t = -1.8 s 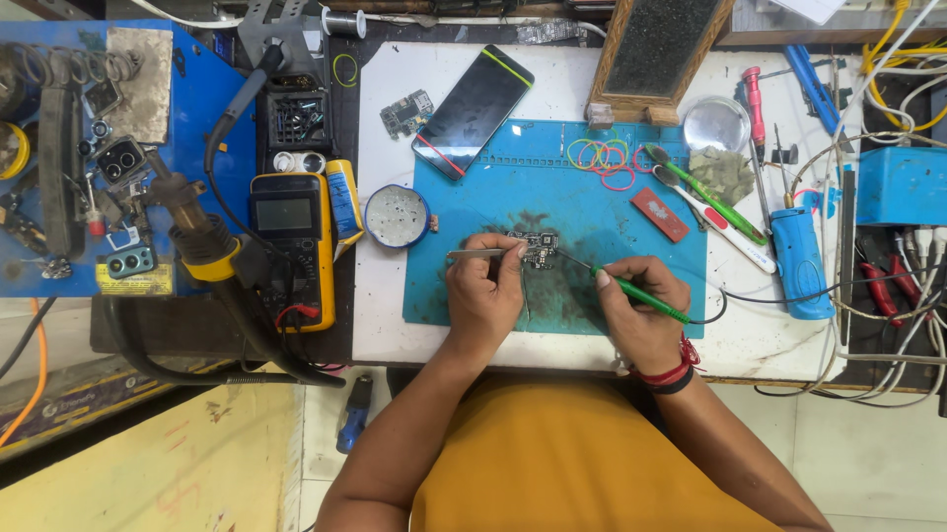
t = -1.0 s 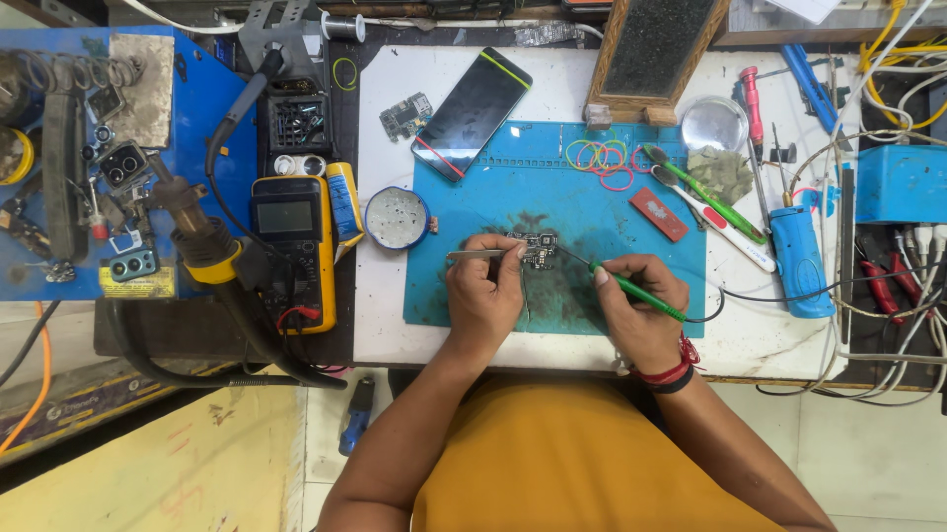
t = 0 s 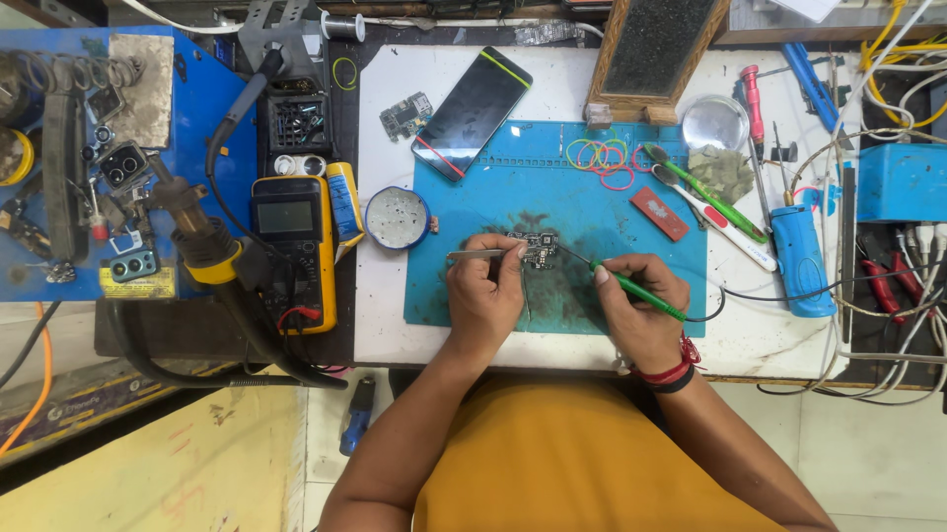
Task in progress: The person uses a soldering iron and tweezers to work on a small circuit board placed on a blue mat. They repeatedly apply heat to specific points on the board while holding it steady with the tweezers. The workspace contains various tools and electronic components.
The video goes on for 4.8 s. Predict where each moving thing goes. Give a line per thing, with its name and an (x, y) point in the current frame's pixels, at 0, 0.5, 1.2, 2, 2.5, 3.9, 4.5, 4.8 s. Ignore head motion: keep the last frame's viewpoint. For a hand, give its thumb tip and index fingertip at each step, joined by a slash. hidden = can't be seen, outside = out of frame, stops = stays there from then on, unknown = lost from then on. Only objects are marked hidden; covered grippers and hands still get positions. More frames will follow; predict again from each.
green-handled soldering iron: (627, 285) (627, 284) (626, 283) (628, 274) (581, 256) (627, 292) stops
metal tweezers: (487, 253) (488, 254) (488, 254) (485, 256) (468, 271) (504, 264) stops
left hand: (522, 244)/(515, 247) (522, 244)/(514, 247) (522, 245)/(514, 248) (522, 246)/(512, 245) (500, 264)/(492, 252) (535, 255)/(534, 248) stops
right hand: (602, 270)/(609, 265) (601, 270)/(606, 264) (600, 269)/(605, 262) (599, 268)/(607, 241) (543, 277)/(560, 227) (602, 279)/(612, 279) stops

